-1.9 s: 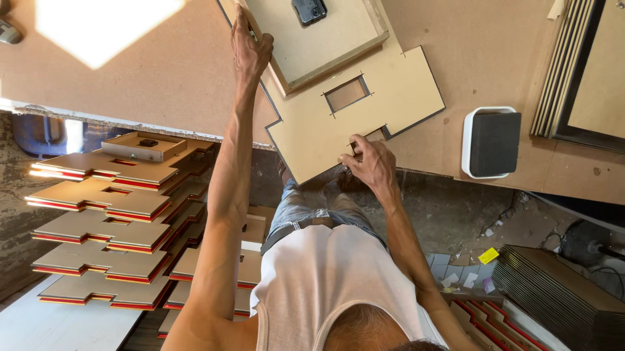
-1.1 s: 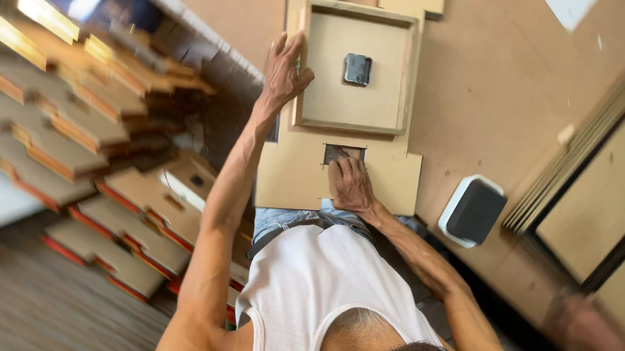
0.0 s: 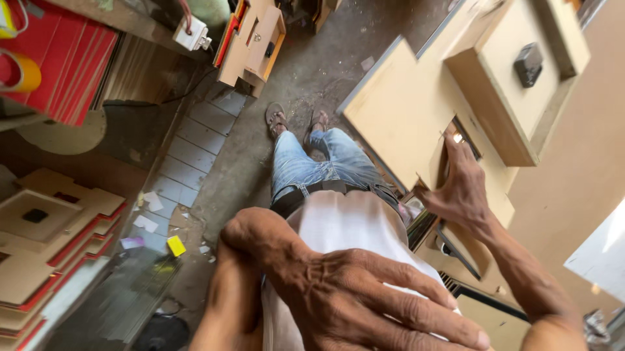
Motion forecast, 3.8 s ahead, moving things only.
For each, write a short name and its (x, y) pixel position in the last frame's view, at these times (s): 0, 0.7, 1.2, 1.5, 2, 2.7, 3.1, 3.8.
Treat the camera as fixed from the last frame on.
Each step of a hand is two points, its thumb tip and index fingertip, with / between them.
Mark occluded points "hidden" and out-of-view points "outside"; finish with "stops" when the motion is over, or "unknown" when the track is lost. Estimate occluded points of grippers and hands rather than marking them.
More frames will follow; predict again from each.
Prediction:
red and gold wall clock with tan board back: (513, 78) (349, 106) (387, 17) outside outside outside stops
red and gold wall clock with tan board back: (260, 44) (260, 44) (260, 44) (260, 44) (260, 44) (256, 28) (286, 55) (584, 152)
left hand: outside/(450, 347) (317, 137)/(305, 104) (296, 181)/(289, 179) (298, 187)/(292, 187) (293, 177)/(285, 176) (248, 172)/(242, 171) (236, 185)/(232, 183) (426, 66)/(426, 54)
right hand: (417, 186)/(445, 131) (384, 139)/(357, 120) (391, 41)/(383, 43) outside outside (226, 13)/(224, 15) (286, 62)/(284, 59) outside

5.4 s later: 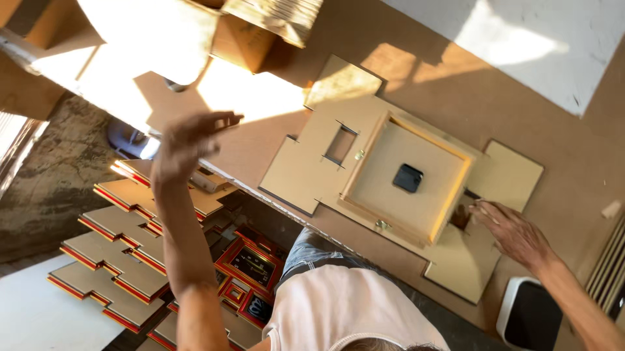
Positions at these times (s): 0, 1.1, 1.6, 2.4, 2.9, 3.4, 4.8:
strip of brown paper tape: hidden hidden (514, 295) (510, 283) (504, 282) (503, 285) (508, 282)
right hand: (499, 231)/(472, 205) (475, 319)/(482, 307) (503, 313)/(503, 301) (507, 313)/(513, 307) (492, 316)/(515, 332) outside (490, 323)/(505, 329)

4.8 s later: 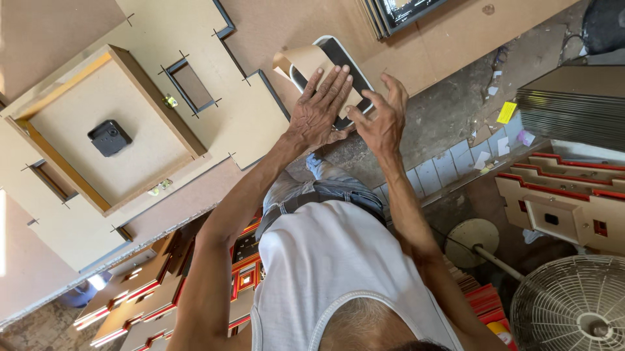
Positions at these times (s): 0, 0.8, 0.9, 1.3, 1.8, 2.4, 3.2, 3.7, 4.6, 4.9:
strip of brown paper tape: (314, 70) (352, 96) (357, 104) (379, 125) (323, 159) (199, 170) (191, 168) (192, 170) (197, 163) (190, 165)
left hand: (357, 136)/(350, 77) (360, 127)/(353, 74) (360, 126)/(353, 73) (360, 122)/(352, 71) (355, 192)/(369, 161) (150, 196)/(148, 199) (145, 191)/(137, 192) (144, 191)/(141, 195) (145, 189)/(135, 189) (158, 184)/(145, 176)
right hand: (351, 112)/(365, 100) (386, 142)/(390, 139) (395, 152)/(398, 151) (414, 163)/(414, 161) (383, 193)/(389, 185) (247, 146)/(252, 137) (240, 140)/(247, 131) (238, 137)/(247, 131) (247, 121)/(253, 96) (217, 150)/(208, 139)

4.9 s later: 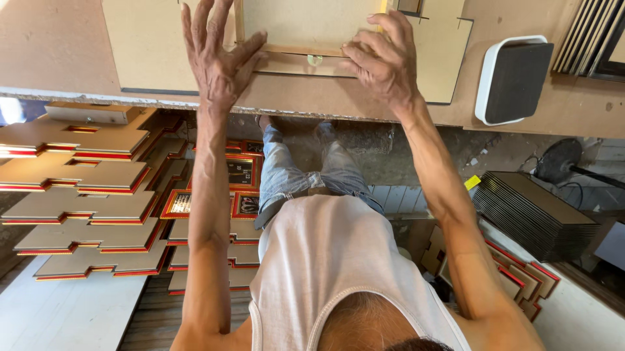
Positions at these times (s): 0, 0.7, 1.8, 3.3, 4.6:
strip of brown paper tape: (312, 61) (312, 57) (314, 53) (307, 52) (284, 55)
left hand: (258, 56)/(258, 36) (271, 55)/(270, 35) (297, 38)/(280, 35) (264, 76)/(247, 40) (359, 57)/(350, 49)
right hand: (348, 66)/(354, 49) (351, 58)/(354, 44) (331, 51)/(352, 41) (343, 99)/(344, 65) (393, 65)/(399, 54)

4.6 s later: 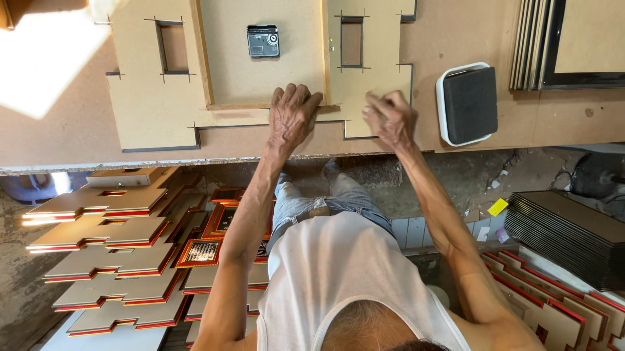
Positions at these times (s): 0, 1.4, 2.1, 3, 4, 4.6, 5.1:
red and gold wall clock with tan board back: (263, 42) (263, 42) (265, 34) (237, 13) (260, 32) stops
strip of brown paper tape: (262, 113) (256, 110) (282, 103) hidden hidden hidden hidden
left hand: (325, 105)/(316, 100) (335, 103)/(330, 102) (253, 101)/(247, 85) (189, 11)/outside outside outside unknown
right hand: (362, 107)/(366, 97) (382, 113)/(390, 92) (379, 77)/(397, 43) (311, 164)/(314, 138) (297, 117)/(295, 99) (302, 131)/(302, 113) (380, 149)/(384, 127)

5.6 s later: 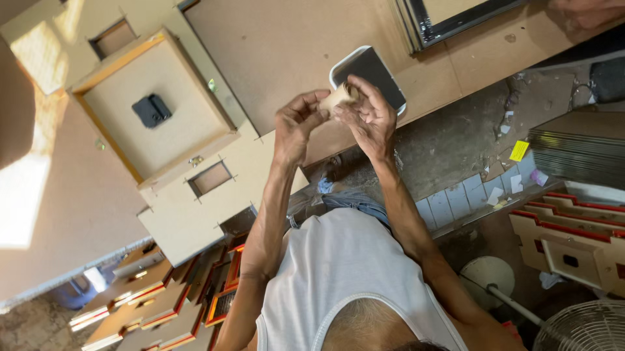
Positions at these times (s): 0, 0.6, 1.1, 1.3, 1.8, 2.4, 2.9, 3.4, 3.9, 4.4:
strip of brown paper tape: (337, 99) (343, 111) (352, 118) (351, 80) (357, 68) (356, 72) (356, 65) (357, 67) (360, 67) (391, 111)
left hand: (325, 113)/(325, 93) (338, 114)/(337, 100) (353, 135)/(354, 109) (342, 83)/(346, 57) (374, 129)/(372, 75) (370, 131)/(388, 95) (378, 136)/(383, 83) (377, 141)/(383, 79) (381, 136)/(384, 77) (390, 135)/(387, 82)
right hand: (337, 113)/(352, 77) (354, 114)/(354, 107) (368, 125)/(369, 102) (358, 88)/(362, 76) (373, 94)/(384, 72) (410, 118)/(420, 105) (396, 102)/(400, 88) (378, 105)/(392, 99) (386, 102)/(389, 100) (415, 150)/(417, 148)

